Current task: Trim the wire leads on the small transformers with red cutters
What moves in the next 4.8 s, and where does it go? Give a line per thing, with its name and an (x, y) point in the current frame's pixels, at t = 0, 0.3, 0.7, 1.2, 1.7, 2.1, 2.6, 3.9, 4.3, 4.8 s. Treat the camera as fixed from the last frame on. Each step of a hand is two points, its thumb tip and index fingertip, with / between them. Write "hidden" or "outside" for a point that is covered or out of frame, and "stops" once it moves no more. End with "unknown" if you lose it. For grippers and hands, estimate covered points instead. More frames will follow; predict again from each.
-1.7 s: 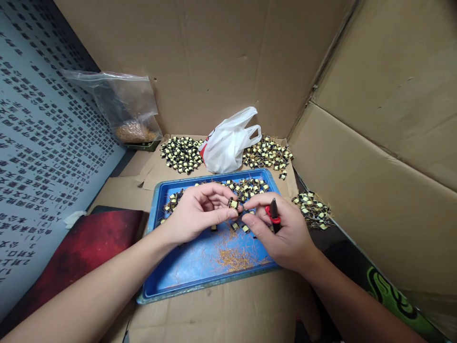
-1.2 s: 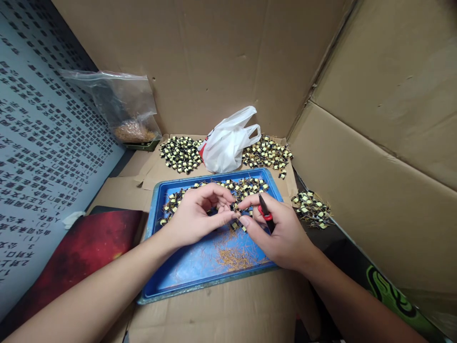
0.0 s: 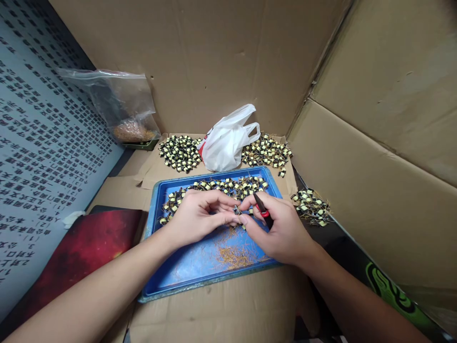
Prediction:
red-handled cutters: (265, 213) (264, 216) (268, 214) (265, 218) (264, 218) (266, 210) (261, 210) (266, 210) (269, 203) (271, 203)
left hand: (243, 221)/(243, 210) (243, 222)/(241, 210) (243, 220)/(246, 209) (239, 215)/(237, 226) (239, 213)/(237, 230) (243, 220)/(238, 236) (239, 215)/(235, 235) (235, 217)/(225, 231) (237, 204)/(228, 225) (236, 201)/(235, 221)
right hand: (244, 216)/(243, 213) (245, 215)/(243, 215) (249, 212)/(251, 219) (248, 214)/(248, 222) (241, 213)/(239, 216) (244, 210)/(247, 218) (244, 214)/(248, 223) (248, 211)/(252, 218) (246, 207)/(248, 208) (247, 203)/(250, 208)

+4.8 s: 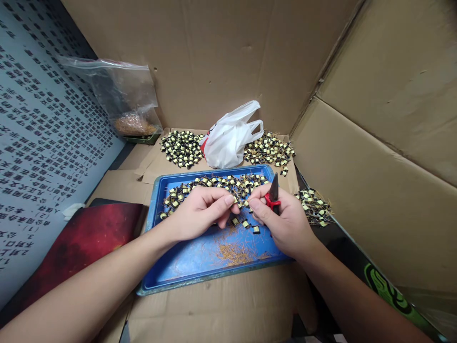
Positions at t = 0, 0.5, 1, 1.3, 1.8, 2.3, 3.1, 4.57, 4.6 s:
left hand: (238, 198)/(236, 218) (238, 198)/(237, 214) (239, 200)/(237, 215) (239, 202)/(237, 216) (239, 209)/(228, 226) (240, 202)/(233, 219) (241, 203)/(238, 217) (241, 205)/(235, 220) (241, 205)/(235, 221)
right hand: (249, 200)/(252, 206) (249, 203)/(251, 205) (250, 200)/(252, 204) (251, 198)/(252, 204) (250, 202)/(253, 211) (250, 200)/(250, 201) (251, 198)/(253, 203) (249, 207)/(246, 197) (249, 207)/(246, 199)

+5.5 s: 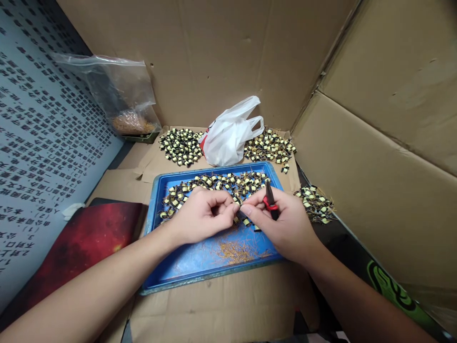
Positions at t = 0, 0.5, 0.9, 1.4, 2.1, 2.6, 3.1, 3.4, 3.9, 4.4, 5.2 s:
red-handled cutters: (271, 205) (268, 201) (268, 200) (265, 200) (260, 203) (261, 204) (264, 215) (258, 223) (249, 234) (256, 226) (263, 224)
small yellow and black transformer: (237, 207) (239, 207) (239, 204) (237, 205) (238, 207) (239, 208) (237, 211) stops
left hand: (237, 209)/(226, 223) (244, 212)/(238, 227) (244, 210)/(236, 226) (245, 210)/(232, 228) (244, 212)/(234, 232) (242, 210)/(237, 228) (240, 209)/(222, 225) (233, 218)/(215, 225) (234, 221)/(220, 230) (234, 209)/(216, 222) (234, 226)/(215, 227)
right hand: (243, 208)/(246, 211) (242, 211)/(252, 214) (244, 202)/(252, 215) (243, 211)/(256, 216) (242, 211)/(249, 217) (239, 212)/(248, 216) (241, 211)/(245, 217) (248, 217)/(244, 221) (248, 220)/(241, 229) (254, 220)/(244, 226) (249, 216)/(244, 221)

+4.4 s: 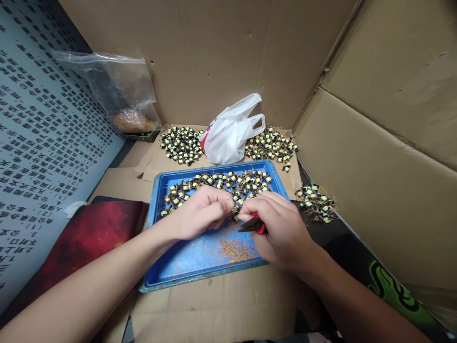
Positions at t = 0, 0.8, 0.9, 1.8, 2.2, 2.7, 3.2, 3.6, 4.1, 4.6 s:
red-handled cutters: (256, 225) (264, 223) (272, 206) (262, 205) (274, 202) (269, 214) (268, 215) (261, 233) (267, 204) (265, 203)
left hand: (235, 207)/(217, 221) (234, 225)/(215, 226) (238, 220)/(217, 224) (244, 215)/(219, 226) (241, 216)/(215, 226) (234, 216)/(215, 229) (235, 219)/(215, 225) (236, 209)/(219, 219) (240, 212)/(217, 224) (238, 214)/(217, 224)
right hand: (255, 219)/(244, 225) (249, 215)/(245, 220) (251, 202)/(246, 202) (237, 220)/(246, 220) (246, 213)/(241, 197) (243, 218)/(235, 214) (241, 217)/(240, 219) (244, 223)/(238, 228) (244, 206)/(236, 204) (243, 208)/(242, 211)

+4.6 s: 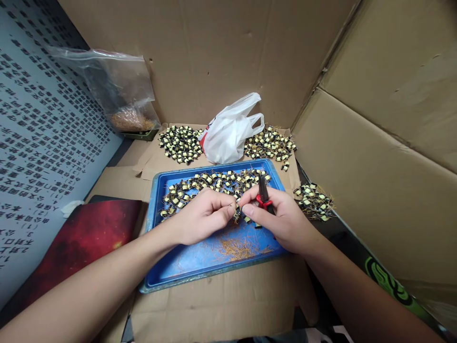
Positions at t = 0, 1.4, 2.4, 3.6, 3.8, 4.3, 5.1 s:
red-handled cutters: (264, 201) (274, 200) (274, 196) (279, 198) (282, 201) (277, 201) (268, 199)
small yellow and black transformer: (237, 208) (237, 208) (234, 196) (236, 200) (236, 200) (235, 196) (238, 202)
left hand: (238, 212)/(217, 222) (239, 212)/(218, 222) (236, 194)/(235, 214) (239, 200)/(232, 219) (239, 201)/(232, 219) (239, 194)/(233, 214) (240, 203)/(231, 218)
right hand: (243, 207)/(242, 209) (251, 203)/(256, 210) (250, 197)/(252, 204) (257, 200)/(252, 190) (257, 200)/(253, 195) (253, 201)/(256, 206) (243, 202)/(244, 210)

